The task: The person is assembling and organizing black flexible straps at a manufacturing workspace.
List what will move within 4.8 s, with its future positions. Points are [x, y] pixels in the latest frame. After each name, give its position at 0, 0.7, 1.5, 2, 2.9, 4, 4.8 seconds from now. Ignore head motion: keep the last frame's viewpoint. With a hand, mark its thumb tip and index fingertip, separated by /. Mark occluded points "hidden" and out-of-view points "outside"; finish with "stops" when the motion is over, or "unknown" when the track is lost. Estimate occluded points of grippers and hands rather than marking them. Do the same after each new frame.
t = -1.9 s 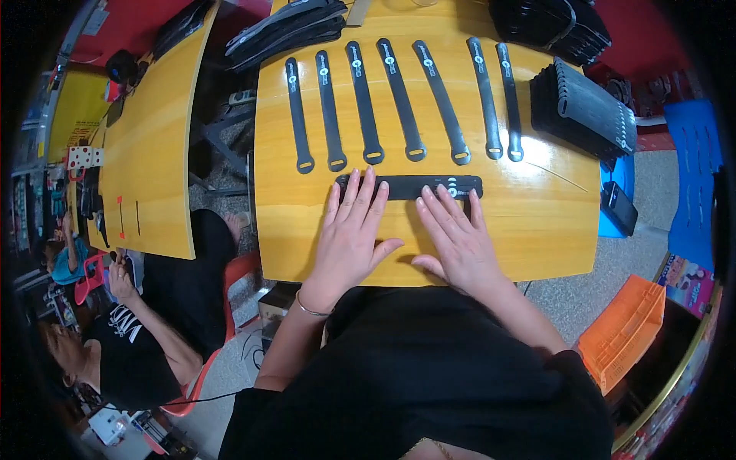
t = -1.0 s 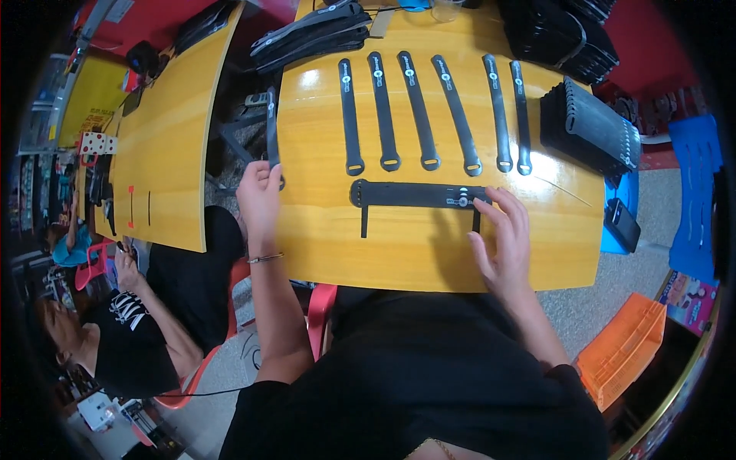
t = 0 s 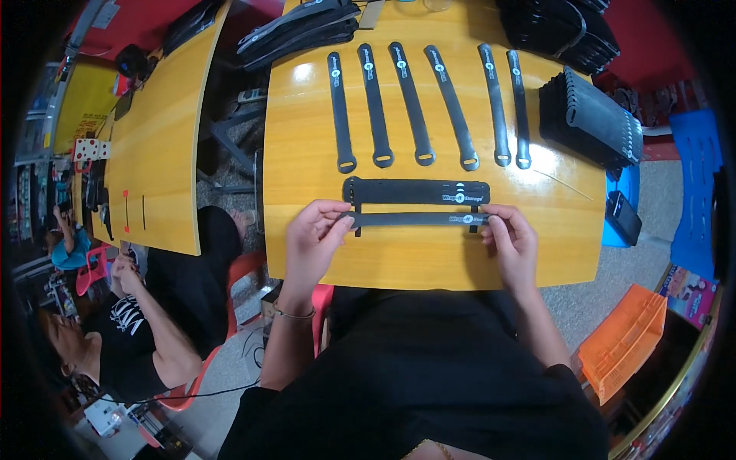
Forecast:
black strap with white logo: [414, 219] [416, 204] stops
left hand: [349, 218]/[351, 202] [350, 201]/[348, 193] stops
right hand: [494, 215]/[486, 205] [490, 206]/[496, 201] [488, 202]/[494, 197] [487, 201]/[493, 196] [484, 201]/[492, 194] stops

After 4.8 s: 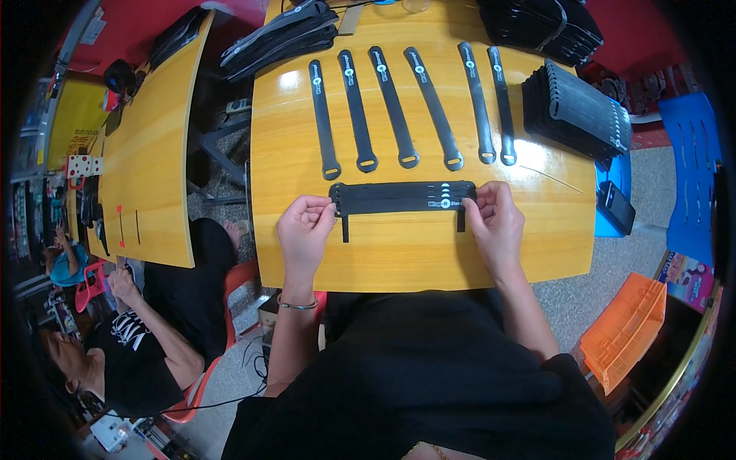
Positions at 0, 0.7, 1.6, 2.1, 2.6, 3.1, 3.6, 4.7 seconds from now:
black strap with white logo: [323, 118] [323, 118] [318, 117] [240, 175] [381, 285] [399, 295] [401, 235] [403, 210]
left hand: [336, 203]/[332, 200] [335, 203]/[331, 203] [323, 154]/[271, 132] [250, 205]/[243, 204] [341, 279]/[341, 272] [353, 282]/[359, 279] [342, 240]/[348, 229] [337, 209]/[335, 205]
right hand: [470, 197]/[484, 191] [473, 197]/[487, 191] [466, 207]/[473, 185] [470, 206]/[475, 187] [449, 309]/[443, 212] [444, 296]/[441, 280] [469, 231]/[464, 220] [478, 207]/[485, 204]

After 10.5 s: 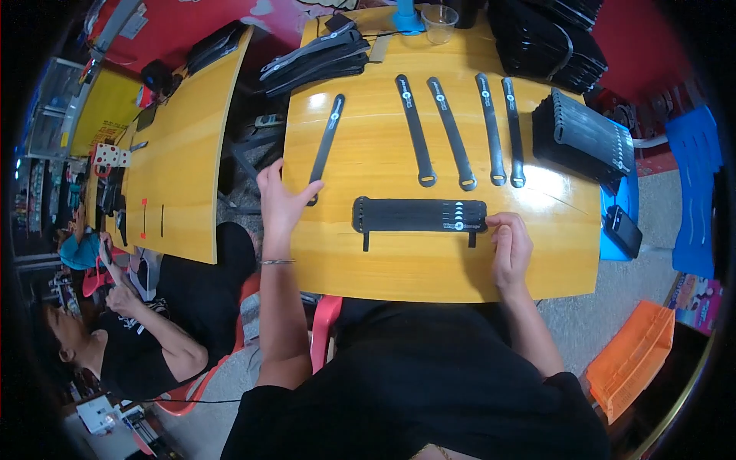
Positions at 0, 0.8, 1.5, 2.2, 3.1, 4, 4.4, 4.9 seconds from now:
black strap with white logo: [325, 146] [393, 275] [416, 248] [418, 233] stops
left hand: [319, 181]/[284, 157] [360, 272]/[362, 267] [364, 249]/[369, 239] [355, 230]/[357, 224] stops
right hand: [503, 223]/[494, 219] [430, 283]/[429, 214] [481, 243]/[480, 236] [490, 232]/[486, 223] [489, 226]/[502, 225] [488, 226]/[503, 229] [484, 227]/[498, 229] [484, 227]/[497, 231]

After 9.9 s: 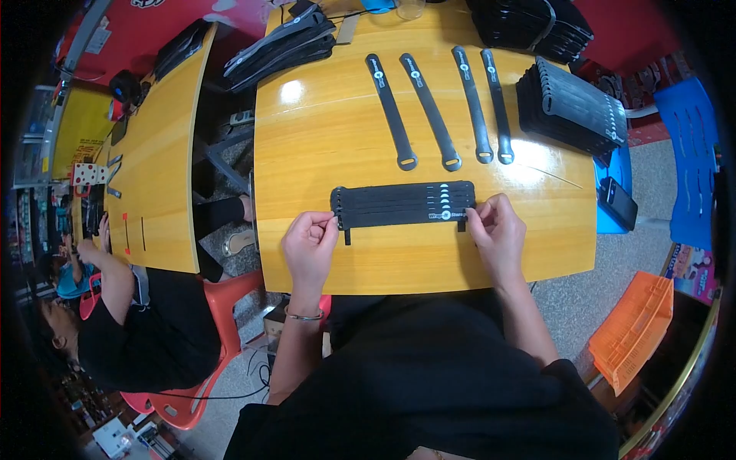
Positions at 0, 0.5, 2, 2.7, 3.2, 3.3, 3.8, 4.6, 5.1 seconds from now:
black strap with white logo: [390, 112] [390, 112] [390, 112] [390, 112] [390, 112] [391, 108] [284, 155] [417, 283] [415, 259]
left hand: [336, 217]/[334, 216] [338, 217]/[335, 216] [431, 259]/[422, 202] [453, 259]/[454, 207] [425, 172]/[404, 141] [412, 144]/[379, 107] [295, 186]/[275, 157] [365, 283]/[367, 274] [358, 265]/[364, 255]
right hand: [473, 207]/[488, 213] [474, 208]/[488, 212] [498, 215]/[493, 210] [491, 216]/[482, 205] [487, 211]/[492, 201] [487, 209]/[492, 200] [490, 211]/[492, 202] [441, 276]/[435, 233] [478, 253]/[477, 244]

